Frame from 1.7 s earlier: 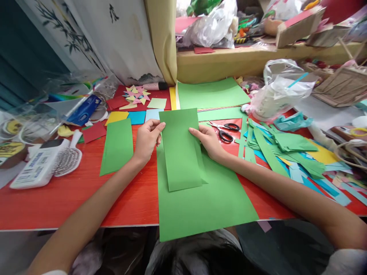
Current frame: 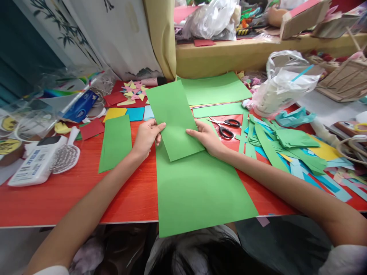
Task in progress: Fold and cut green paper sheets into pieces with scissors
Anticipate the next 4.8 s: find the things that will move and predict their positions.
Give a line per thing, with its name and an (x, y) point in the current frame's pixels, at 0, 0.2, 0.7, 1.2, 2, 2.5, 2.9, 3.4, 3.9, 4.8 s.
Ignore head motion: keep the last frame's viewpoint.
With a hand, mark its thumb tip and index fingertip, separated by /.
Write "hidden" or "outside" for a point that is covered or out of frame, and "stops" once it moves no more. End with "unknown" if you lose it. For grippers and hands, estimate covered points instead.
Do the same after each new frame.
green paper rectangles, stacked: (175, 121) (177, 118) (179, 114) (181, 114) (181, 114) (178, 117) (165, 110) (161, 106) (166, 108) (189, 123)
black-handled scissors: (225, 127) (225, 127) (225, 127) (225, 127) (225, 127) (225, 127) (225, 127) (225, 129) (232, 129) (216, 123)
left hand: (167, 125)/(162, 128) (174, 129)/(170, 131) (176, 134)/(173, 134) (176, 134)/(172, 135) (175, 133)/(167, 137) (170, 127)/(166, 131) (160, 121)/(150, 129) (156, 118)/(147, 127) (160, 120)/(149, 129) (177, 131)/(174, 136)
right hand: (186, 131)/(182, 121) (189, 128)/(185, 120) (191, 126)/(188, 119) (193, 123)/(190, 120) (193, 124)/(191, 121) (189, 128)/(185, 123) (223, 125)/(222, 124) (229, 132)/(228, 129) (234, 130)/(234, 131) (211, 133)/(207, 123)

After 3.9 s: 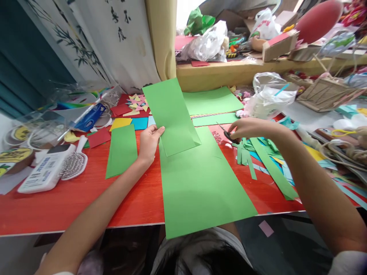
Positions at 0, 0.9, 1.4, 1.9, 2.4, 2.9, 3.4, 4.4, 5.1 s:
green paper rectangles, stacked: (171, 118) (191, 131) (191, 131) (192, 132) (193, 134) (193, 137) (195, 138) (200, 143) (200, 142)
black-handled scissors: (228, 134) (216, 129) (223, 121) (237, 117) (238, 116) (229, 122) (232, 127) (231, 129) (230, 130)
left hand: (165, 128)/(155, 136) (181, 138)/(177, 142) (181, 138)/(177, 142) (182, 139)/(178, 143) (183, 140)/(178, 145) (184, 141)/(176, 146) (185, 142)/(179, 147) (189, 146)/(178, 152) (189, 147)/(178, 152)
right hand: (231, 137)/(231, 137) (211, 139)/(206, 130) (220, 127)/(218, 118) (236, 118)/(233, 119) (230, 118)/(233, 116) (219, 132)/(219, 122) (220, 126)/(225, 128) (214, 134)/(219, 128) (213, 135)/(219, 128)

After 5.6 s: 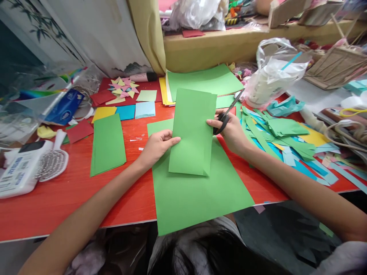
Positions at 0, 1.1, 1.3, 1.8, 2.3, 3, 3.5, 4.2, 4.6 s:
green paper rectangles, stacked: (193, 132) (157, 99) (156, 112) (159, 110) (166, 124) (178, 117) (188, 135) (193, 133) (190, 129)
black-handled scissors: (226, 115) (212, 123) (212, 123) (207, 133) (211, 124) (214, 121) (225, 114) (228, 112) (229, 109)
left hand: (181, 138)/(167, 143) (156, 120)/(156, 118) (156, 124)/(156, 123) (158, 121)/(155, 112) (162, 133)/(158, 119) (169, 131)/(166, 114) (179, 144)/(171, 128) (183, 144)/(174, 114) (179, 141)/(182, 125)
right hand: (208, 122)/(214, 114) (202, 125)/(196, 125) (202, 125)/(198, 127) (196, 133)/(194, 138) (203, 122)/(199, 127) (206, 119)/(204, 122) (211, 120)/(214, 114) (214, 120)/(218, 112) (214, 115)/(218, 109)

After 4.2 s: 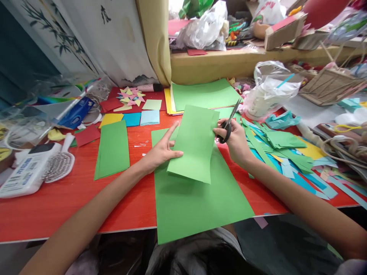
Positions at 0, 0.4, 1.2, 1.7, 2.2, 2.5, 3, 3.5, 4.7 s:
green paper rectangles, stacked: (195, 142) (192, 138) (192, 139) (197, 145) (191, 132) (167, 112) (153, 96) (151, 88) (150, 83)
black-handled scissors: (228, 124) (230, 121) (225, 124) (233, 120) (237, 117) (217, 133) (208, 149) stops
left hand: (185, 152)/(178, 123) (182, 149)/(185, 134) (181, 147)/(184, 130) (187, 154)/(190, 137) (182, 148)/(181, 122) (164, 129)/(155, 100) (157, 125)/(144, 93) (162, 128)/(145, 94) (163, 130)/(145, 98)
right hand: (215, 130)/(219, 123) (215, 126)/(219, 120) (215, 124)/(213, 123) (218, 126)/(223, 123) (222, 118)/(224, 111) (207, 134)/(201, 135) (195, 152)/(192, 156) (195, 154)/(190, 156) (193, 155)/(190, 159)

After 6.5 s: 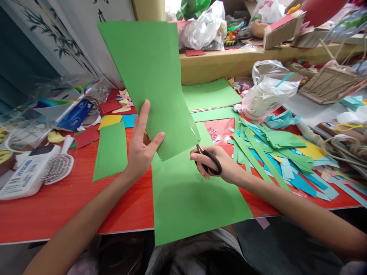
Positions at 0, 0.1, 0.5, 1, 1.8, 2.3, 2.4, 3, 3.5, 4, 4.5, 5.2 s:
green paper rectangles, stacked: (154, 89) (153, 89) (159, 91) (163, 94) (171, 100) (173, 101) (174, 101) (178, 103) (179, 105) (181, 107) (183, 110) (186, 116)
black-handled scissors: (204, 154) (204, 154) (205, 154) (205, 153) (206, 151) (208, 151) (207, 150) (209, 148) (209, 148) (210, 147) (209, 147) (211, 145)
left hand: (165, 135)/(148, 102) (165, 135)/(148, 102) (168, 137)/(152, 104) (170, 139)/(158, 105) (175, 145)/(165, 111) unknown
right hand: (189, 157)/(195, 165) (189, 157)/(196, 165) (190, 156)/(201, 168) (191, 152)/(198, 167) (194, 150)/(203, 168) (195, 148)/(203, 165) (195, 149)/(203, 165) (199, 145)/(202, 165) (197, 145)/(203, 164) (198, 145)/(205, 163) (198, 146)/(202, 162) (198, 144)/(208, 161)

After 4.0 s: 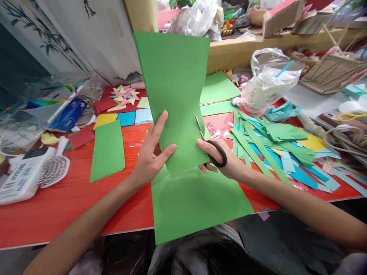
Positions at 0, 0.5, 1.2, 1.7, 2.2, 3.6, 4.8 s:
green paper rectangles, stacked: (175, 102) (178, 104) (182, 111) (183, 114) (186, 118) (191, 126) (196, 133)
black-handled scissors: (208, 144) (207, 143) (209, 141) (210, 141) (211, 139) (215, 136) (219, 131)
right hand: (196, 141)/(203, 160) (195, 142)/(201, 158) (196, 141)/(207, 158) (195, 142)/(206, 155) (197, 138)/(208, 154) (202, 134)/(213, 150) (206, 127)/(216, 144)

